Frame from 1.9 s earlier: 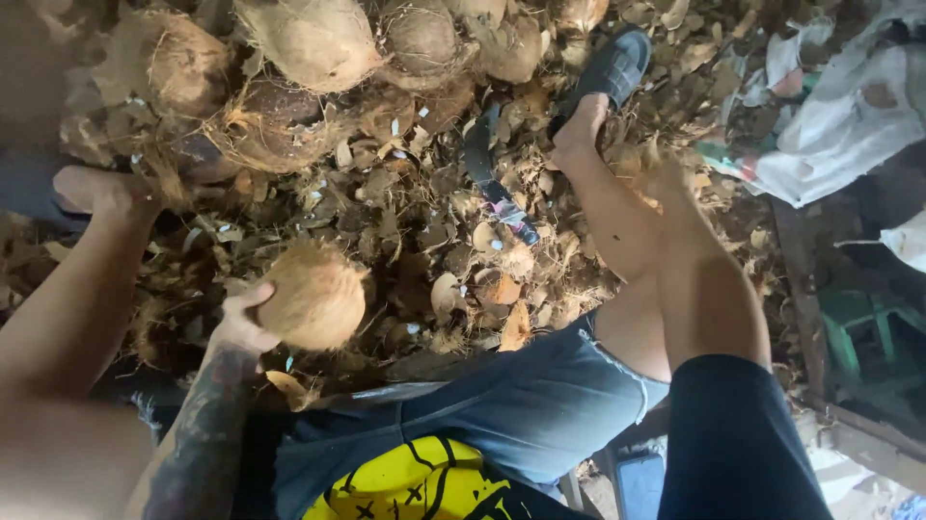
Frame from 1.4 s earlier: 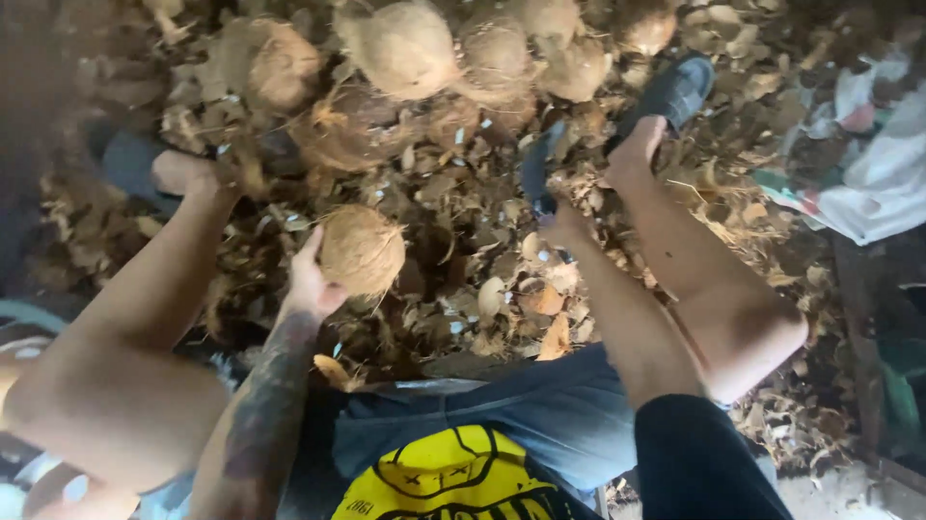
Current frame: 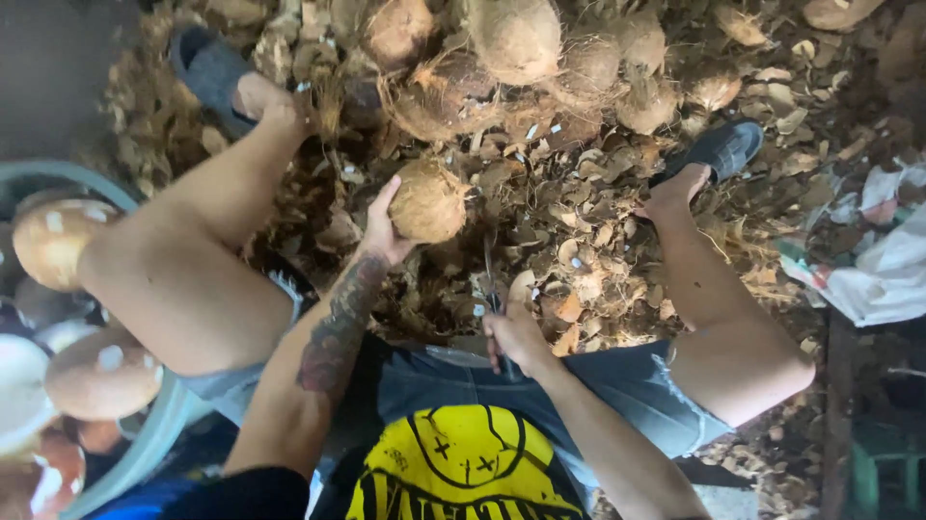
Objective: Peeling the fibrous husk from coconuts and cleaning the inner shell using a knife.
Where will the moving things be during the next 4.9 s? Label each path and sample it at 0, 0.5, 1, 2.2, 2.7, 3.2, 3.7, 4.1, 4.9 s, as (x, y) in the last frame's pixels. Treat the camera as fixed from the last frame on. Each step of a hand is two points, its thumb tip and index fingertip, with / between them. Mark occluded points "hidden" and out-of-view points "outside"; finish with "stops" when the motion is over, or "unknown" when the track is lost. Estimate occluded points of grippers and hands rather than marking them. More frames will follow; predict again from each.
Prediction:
brown coconut: (427, 202) (434, 212) (438, 202) (424, 204) (423, 199) (411, 190) (429, 211) (424, 214) (423, 220)
curved machete with pink handle: (491, 289) (471, 263) (551, 215) (596, 244) (505, 245) (489, 263) (506, 285) (703, 460) (500, 266)
left hand: (396, 169)/(414, 176) (407, 169)/(420, 184) (401, 180)/(423, 177) (374, 167)/(412, 164) (380, 175)/(410, 171) (381, 171)/(408, 165) (404, 177)/(422, 178) (414, 191)/(406, 179) (390, 178)/(421, 182)
right hand: (482, 323)/(486, 336) (472, 330)/(477, 330) (471, 346)/(473, 343) (518, 317)/(509, 334) (495, 313)/(497, 341) (489, 326)/(490, 328) (490, 322)/(496, 324) (513, 329)/(515, 330) (489, 325)/(493, 331)

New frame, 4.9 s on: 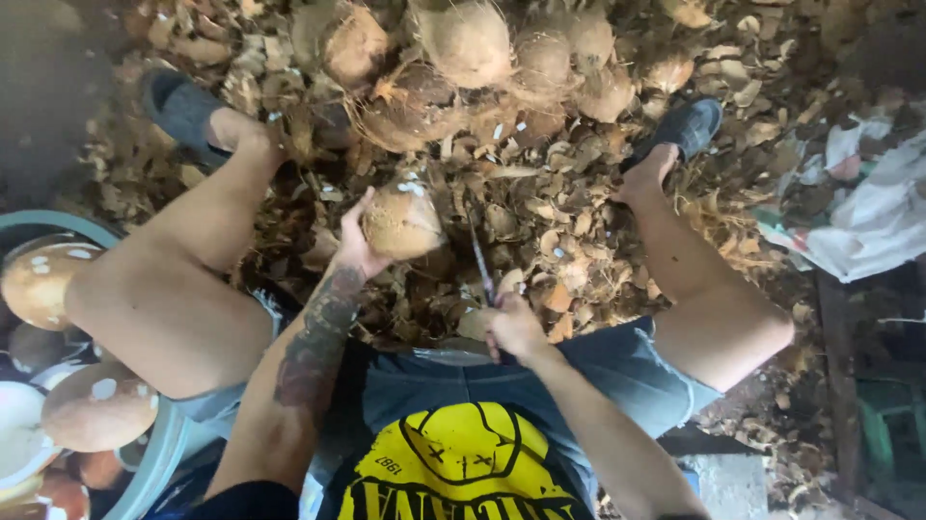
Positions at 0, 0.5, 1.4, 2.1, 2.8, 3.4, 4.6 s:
brown coconut: (402, 221) (404, 218) (403, 210) (402, 214) (401, 237) (393, 217) outside
curved machete with pink handle: (480, 257) (520, 344) (528, 230) (465, 254) (455, 266) (529, 244) outside
left hand: (365, 183)/(396, 185) (365, 188)/(391, 186) (348, 186)/(392, 180) (371, 186)/(391, 186) (391, 199)/(391, 207) (341, 183)/(389, 178) outside
right hand: (476, 316)/(481, 322) (463, 283)/(458, 282) (504, 300)/(503, 324) (454, 323)/(455, 336) (476, 321)/(486, 335) (479, 390)/(479, 386) outside

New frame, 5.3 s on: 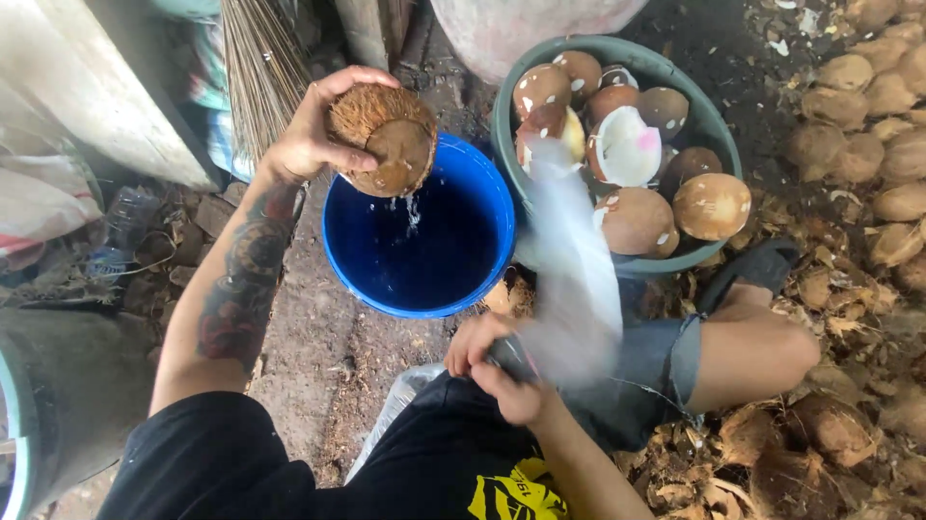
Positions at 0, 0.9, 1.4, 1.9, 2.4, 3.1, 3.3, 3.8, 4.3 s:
brown coconut: (383, 140) (406, 146) (421, 154) (420, 156) (413, 156) (425, 162) (426, 162) (421, 160) (410, 122)
curved machete with pink handle: (572, 267) (462, 244) (470, 248) (469, 246) (464, 246) (468, 253) (469, 252) (470, 243) (550, 257)
left hand: (376, 170)/(396, 92) (390, 197)/(426, 119) (385, 205)/(448, 132) (384, 204)/(452, 137) (372, 207)/(445, 145) (382, 211)/(461, 162) (382, 209)/(462, 162) (380, 197)/(458, 174) (412, 127)/(417, 76)
right hand: (473, 368)/(476, 360) (473, 308)/(473, 316) (483, 304)/(481, 313) (484, 298)/(485, 311) (478, 295)/(480, 307) (483, 300)/(483, 310) (483, 299)/(484, 312) (480, 303)/(481, 313) (511, 314)/(515, 304)

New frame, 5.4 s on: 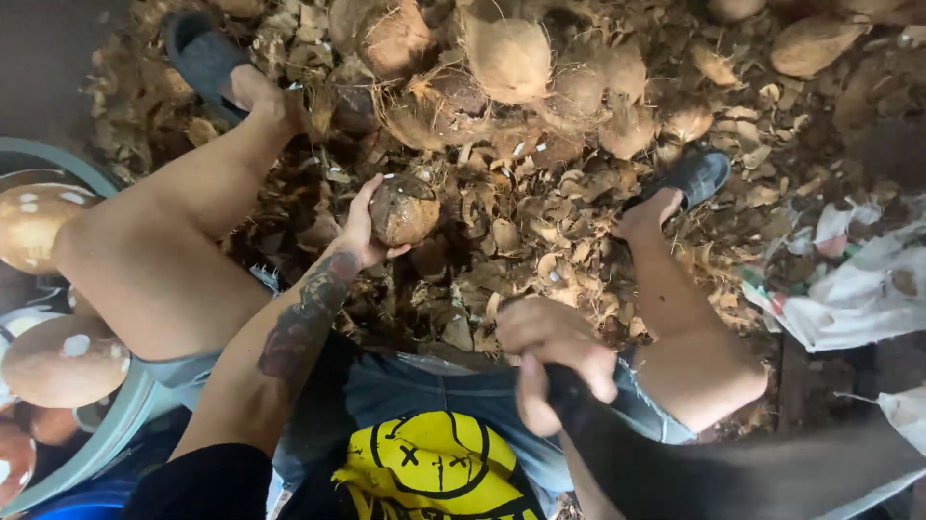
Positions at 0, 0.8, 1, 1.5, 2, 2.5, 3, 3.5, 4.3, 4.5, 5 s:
brown coconut: (404, 211) (418, 216) (417, 220) (421, 221) (425, 223) (415, 231) (408, 225) (409, 221) (406, 213) (408, 225) (406, 225)
curved machete with pink handle: (709, 469) (728, 363) (629, 471) (460, 285) (494, 296) (464, 277) (647, 325) (509, 267) (661, 503) (486, 300) (461, 273)
left hand: (383, 168)/(406, 195) (387, 191)/(420, 194) (404, 200)/(414, 202) (417, 198)/(414, 197) (402, 184)/(414, 197) (401, 188)/(416, 204) (381, 186)/(414, 198) (374, 176)/(414, 189) (376, 174)/(406, 186) (368, 166)/(411, 180) (403, 197)/(409, 204)
right hand: (515, 345)/(514, 338) (531, 372)/(547, 369) (517, 364)/(533, 354) (450, 350)/(449, 372) (472, 327)/(469, 339) (456, 335)/(462, 337) (506, 374)/(525, 370) (482, 328)/(498, 317) (486, 357)/(493, 353) (475, 337)/(468, 336) (477, 323)/(480, 331)

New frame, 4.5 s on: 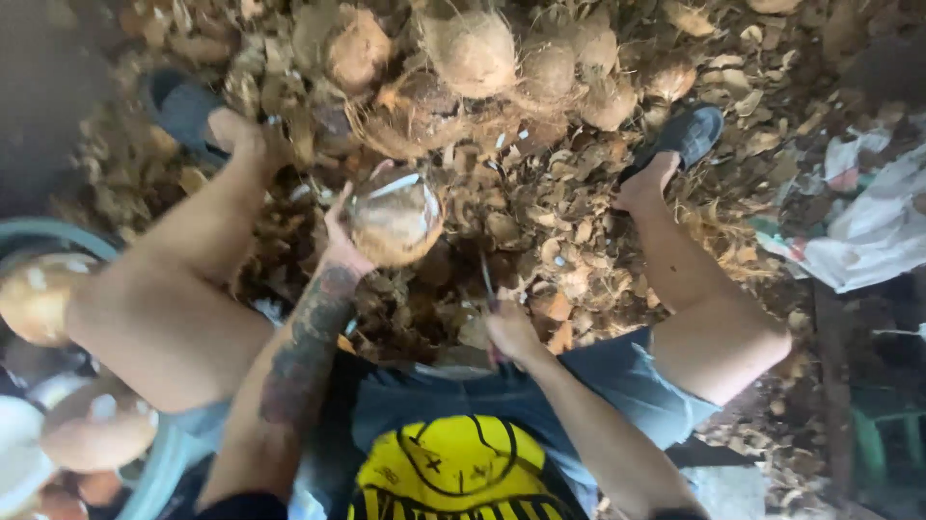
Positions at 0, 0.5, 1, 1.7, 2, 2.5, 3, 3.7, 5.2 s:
brown coconut: (395, 220) (393, 220) (405, 221) (397, 213) (401, 214) (422, 216) (437, 203) (410, 213) (424, 229)
curved machete with pink handle: (488, 282) (454, 262) (457, 254) (571, 254) (564, 399) (491, 250) (478, 266) (500, 285) (469, 259)
broken coconut half with white flesh: hidden hidden hidden hidden hidden (408, 218) (353, 185) stops
left hand: (342, 167)/(390, 174) (385, 193)/(393, 198) (374, 202)/(398, 194) (356, 184)/(385, 182) (407, 199)/(381, 181) (393, 189)/(398, 193) (433, 199)/(402, 150) (399, 187)/(441, 187) (415, 231)/(445, 218)
right hand: (482, 321)/(476, 321) (478, 310)/(483, 316) (441, 332)/(452, 342) (509, 348)/(510, 356) (491, 319)/(498, 327) (488, 311)/(488, 334) (469, 322)/(468, 340) (481, 367)/(484, 358) (478, 327)/(480, 335)

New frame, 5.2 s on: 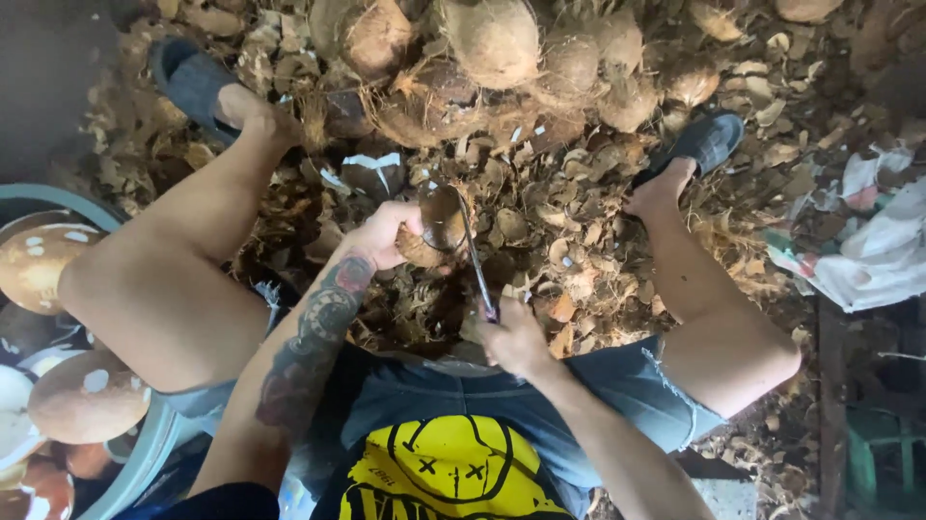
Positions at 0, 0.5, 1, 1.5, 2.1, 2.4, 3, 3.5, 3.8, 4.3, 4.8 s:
brown coconut: (433, 227) (434, 199) (406, 186) (445, 221) (424, 222) (443, 224) (399, 198) (396, 202) (409, 207) (417, 208) (422, 205)
curved machete with pink handle: (476, 260) (470, 238) (466, 261) (514, 218) (541, 222) (485, 206) (453, 244) (444, 260) (417, 249) (419, 245) (419, 242)
left hand: (423, 229)/(455, 217) (431, 229)/(439, 187) (413, 222)/(405, 165) (445, 228)/(438, 218) (431, 218)/(411, 208) (434, 190)/(465, 196) (363, 147)/(383, 177) (386, 155)/(424, 177) (407, 158)/(451, 184) (421, 166)/(458, 186) (431, 170)/(448, 193)
right hand: (482, 330)/(483, 338) (459, 307)/(460, 308) (463, 320)/(461, 328) (474, 233)/(482, 242) (485, 233)/(504, 233) (455, 240)/(457, 239) (455, 276)/(443, 272) (445, 272)/(444, 265) (426, 267)/(423, 247) (422, 263)/(431, 255) (435, 276)/(430, 242)

